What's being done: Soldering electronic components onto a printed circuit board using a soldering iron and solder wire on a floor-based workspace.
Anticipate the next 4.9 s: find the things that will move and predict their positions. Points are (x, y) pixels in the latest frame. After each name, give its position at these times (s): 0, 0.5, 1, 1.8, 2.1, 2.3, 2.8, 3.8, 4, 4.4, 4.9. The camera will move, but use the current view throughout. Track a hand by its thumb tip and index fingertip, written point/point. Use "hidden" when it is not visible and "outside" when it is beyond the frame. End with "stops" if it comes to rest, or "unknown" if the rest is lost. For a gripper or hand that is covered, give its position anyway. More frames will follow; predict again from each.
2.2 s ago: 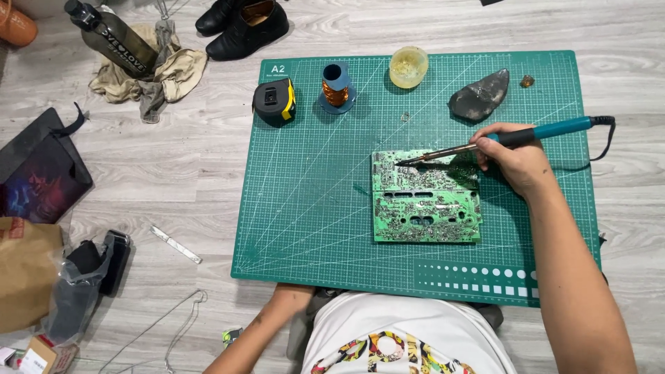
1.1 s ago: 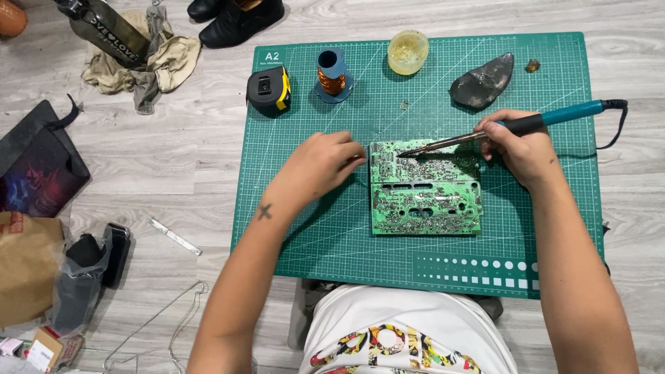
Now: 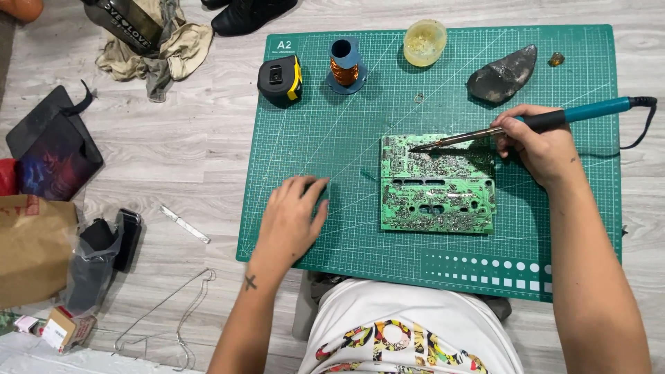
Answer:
teal soldering iron: (519, 126) (523, 126) (526, 121) (518, 121) (517, 122) (517, 121) (520, 120) (518, 113) stops
left hand: (325, 201)/(325, 177) (345, 188)/(336, 164) (389, 108)/(403, 91) (298, 154)/(319, 138) (304, 176)/(311, 167) (340, 169)/(343, 163) (397, 139)/(397, 137) (393, 138)/(392, 135) (393, 142)/(392, 138) (398, 145)/(397, 141) (400, 145)/(398, 142)
right hand: (502, 122)/(498, 122) (505, 123)/(500, 123) (509, 118)/(502, 119) (503, 119)/(497, 118) (502, 117)/(497, 118) (504, 115)/(496, 119) (505, 116)/(501, 116) (516, 112)/(502, 108) stops

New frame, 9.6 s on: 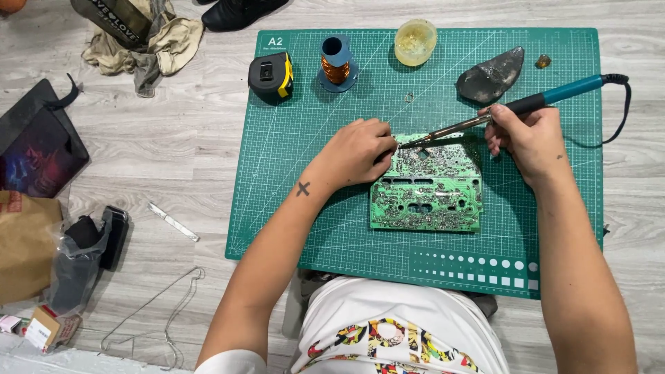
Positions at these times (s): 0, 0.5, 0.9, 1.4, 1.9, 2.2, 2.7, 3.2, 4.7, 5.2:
teal soldering iron: (502, 111) (501, 111) (495, 118) (483, 116) stops
small piece of thin wire: hidden (393, 147) (391, 130) (404, 138) (416, 148) (412, 146) (414, 144) (410, 150) (418, 150) (419, 150)
left hand: (387, 152)/(388, 149) (385, 149)/(387, 145) (388, 131)/(390, 127) (404, 136)/(405, 131) (412, 149)/(408, 145) (406, 143)/(403, 140) (408, 143)/(401, 144) (406, 147)/(400, 149) (413, 151)/(413, 147) (413, 151)/(411, 149)
right hand: (494, 107)/(485, 111) (493, 109)/(484, 112) (490, 113)/(491, 136) (455, 132)/(453, 127) (422, 148)/(420, 148) (422, 152)/(422, 154) (420, 148)/(423, 142) (414, 151)/(413, 148) (420, 153)/(419, 135) (419, 153)/(416, 134)

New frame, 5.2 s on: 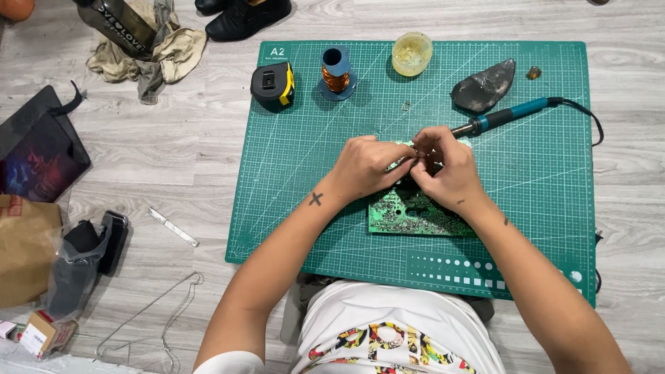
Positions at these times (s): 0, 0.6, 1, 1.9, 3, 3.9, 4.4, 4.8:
small piece of thin wire: (418, 156) (417, 156) (412, 145) (410, 149) stops
left hand: (412, 157)/(410, 155) (409, 155)/(407, 154) (400, 145)/(398, 149) (403, 150)/(404, 148) (401, 144)/(406, 140) (403, 142)/(409, 138) (406, 154)/(407, 153) (400, 154)/(400, 154)
right hand: (417, 159)/(415, 140) (420, 159)/(416, 137) (428, 158)/(422, 132) (415, 146)/(419, 146) (417, 141)/(419, 142) (414, 150)/(414, 147) (415, 146)/(415, 141) (416, 144)/(417, 142)

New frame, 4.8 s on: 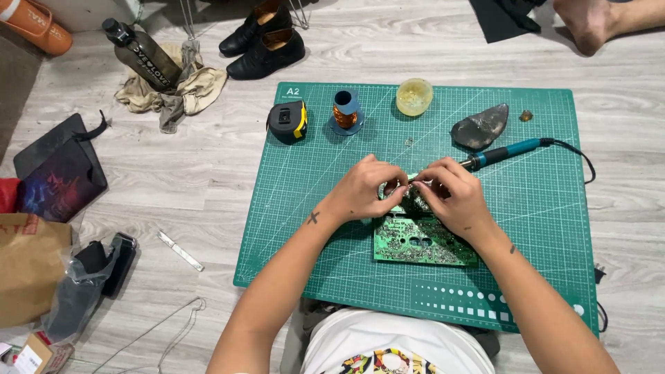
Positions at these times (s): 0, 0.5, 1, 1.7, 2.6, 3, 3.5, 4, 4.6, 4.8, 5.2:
right hand: (418, 179)/(419, 178) (414, 187)/(415, 188) (417, 184)/(418, 181) (416, 182)/(415, 182) (411, 190)/(407, 187) (411, 189)/(407, 187) (414, 178)/(412, 175) (415, 180)/(412, 175) (409, 191)/(410, 186) (414, 184)/(413, 184) (411, 189)/(414, 189)

